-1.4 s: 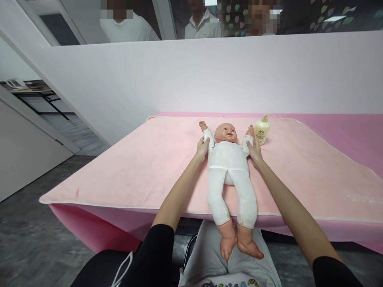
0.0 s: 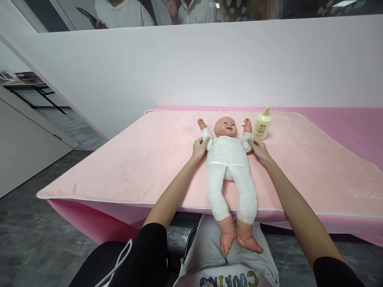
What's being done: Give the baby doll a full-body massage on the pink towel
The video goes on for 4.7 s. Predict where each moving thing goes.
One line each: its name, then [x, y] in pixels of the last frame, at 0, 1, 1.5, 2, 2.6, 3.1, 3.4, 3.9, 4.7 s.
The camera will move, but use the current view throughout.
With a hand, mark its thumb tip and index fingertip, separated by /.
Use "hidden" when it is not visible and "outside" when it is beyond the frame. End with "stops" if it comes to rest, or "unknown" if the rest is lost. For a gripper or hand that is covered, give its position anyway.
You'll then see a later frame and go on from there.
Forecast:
left hand: [209, 137]/[209, 142] [208, 148]/[208, 142] [203, 158]/[205, 155] [210, 138]/[209, 145] [210, 137]/[210, 141] [204, 156]/[207, 150] [203, 156]/[207, 152] [210, 138]/[208, 143] [208, 150]/[208, 142]
right hand: [248, 141]/[246, 139] [251, 148]/[249, 144] [252, 157]/[253, 157] [246, 142]/[244, 143] [246, 140]/[246, 141] [254, 149]/[256, 148] [251, 153]/[255, 154] [246, 140]/[247, 143] unknown

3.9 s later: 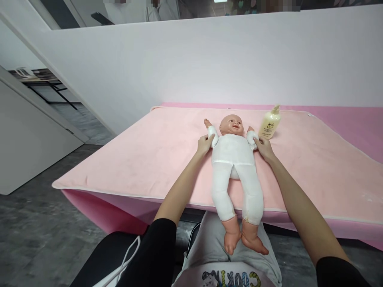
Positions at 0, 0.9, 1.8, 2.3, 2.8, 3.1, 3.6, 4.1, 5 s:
left hand: [215, 135]/[213, 141] [213, 147]/[214, 140] [215, 136]/[214, 141] [216, 137]/[214, 142] [212, 147]/[211, 142] [208, 155]/[208, 153] [216, 135]/[215, 136] [216, 136]/[214, 140] [212, 145]/[213, 139]

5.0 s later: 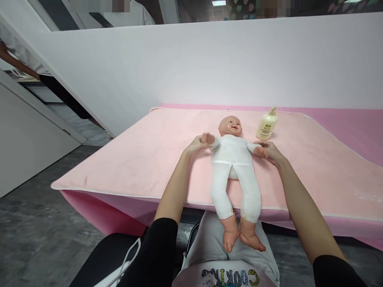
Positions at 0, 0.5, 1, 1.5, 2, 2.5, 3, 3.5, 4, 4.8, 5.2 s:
left hand: [212, 146]/[212, 140] [216, 138]/[213, 144] [216, 138]/[211, 144] [216, 138]/[211, 144] [215, 135]/[213, 138] [212, 141]/[213, 134] [207, 150]/[214, 143] [206, 146]/[212, 140] [215, 150]/[217, 142] [212, 144]/[215, 140] [207, 148]/[207, 140]
right hand: [254, 148]/[253, 144] [248, 140]/[249, 145] [248, 141]/[252, 146] [249, 141]/[252, 146] [250, 139]/[253, 144] [256, 139]/[255, 137] [258, 149]/[257, 147] [259, 148]/[256, 145] [252, 150]/[252, 146] [257, 144]/[254, 141] [257, 145]/[254, 141]

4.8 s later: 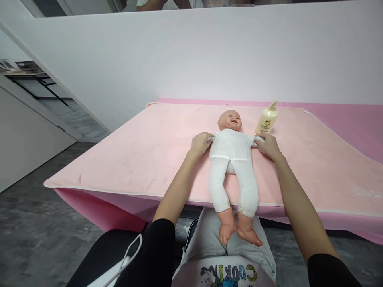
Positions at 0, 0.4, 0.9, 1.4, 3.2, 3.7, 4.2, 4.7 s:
left hand: [210, 140]/[214, 137] [205, 145]/[206, 136] [212, 174]/[216, 165] [231, 226]/[224, 215] [210, 201]/[207, 187] [219, 160]/[221, 151] [209, 208]/[208, 197] [209, 182]/[208, 171]
right hand: [256, 141]/[253, 138] [256, 141]/[253, 138] [251, 148]/[246, 147] [261, 145]/[262, 143] unknown

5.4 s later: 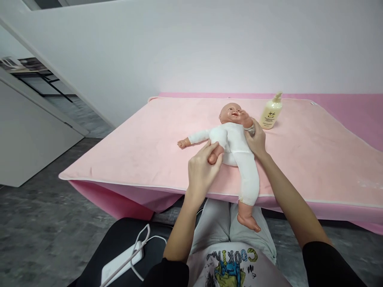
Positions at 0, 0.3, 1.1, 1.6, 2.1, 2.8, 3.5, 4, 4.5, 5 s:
left hand: [220, 156]/[220, 145] [215, 198]/[213, 184] [223, 150]/[223, 140] [210, 178]/[207, 165] [218, 163]/[216, 151] [217, 189]/[216, 175] [224, 153]/[224, 143] [216, 186]/[217, 172] [219, 170]/[219, 158] [221, 156]/[222, 145]
right hand: [246, 132]/[249, 119] [262, 128]/[269, 124] [244, 137]/[236, 125] [258, 127]/[265, 122] [252, 128]/[258, 116] [259, 127]/[265, 122] [248, 131]/[252, 120] [256, 128]/[260, 122] [258, 126]/[265, 117] [246, 132]/[246, 119]

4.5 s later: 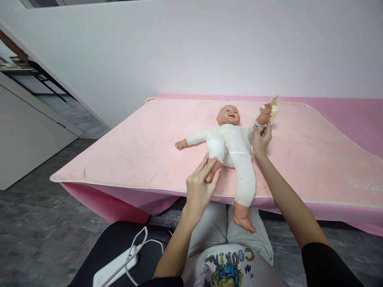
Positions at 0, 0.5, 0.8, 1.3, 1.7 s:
left hand: [217, 172]/[217, 159] [219, 158]/[220, 146] [215, 193]/[217, 180] [211, 205]/[210, 190] [206, 142]/[206, 143]
right hand: [256, 128]/[262, 119] [243, 134]/[243, 121] [250, 131]/[259, 123] [263, 141]/[267, 135] [253, 218]/[258, 205]

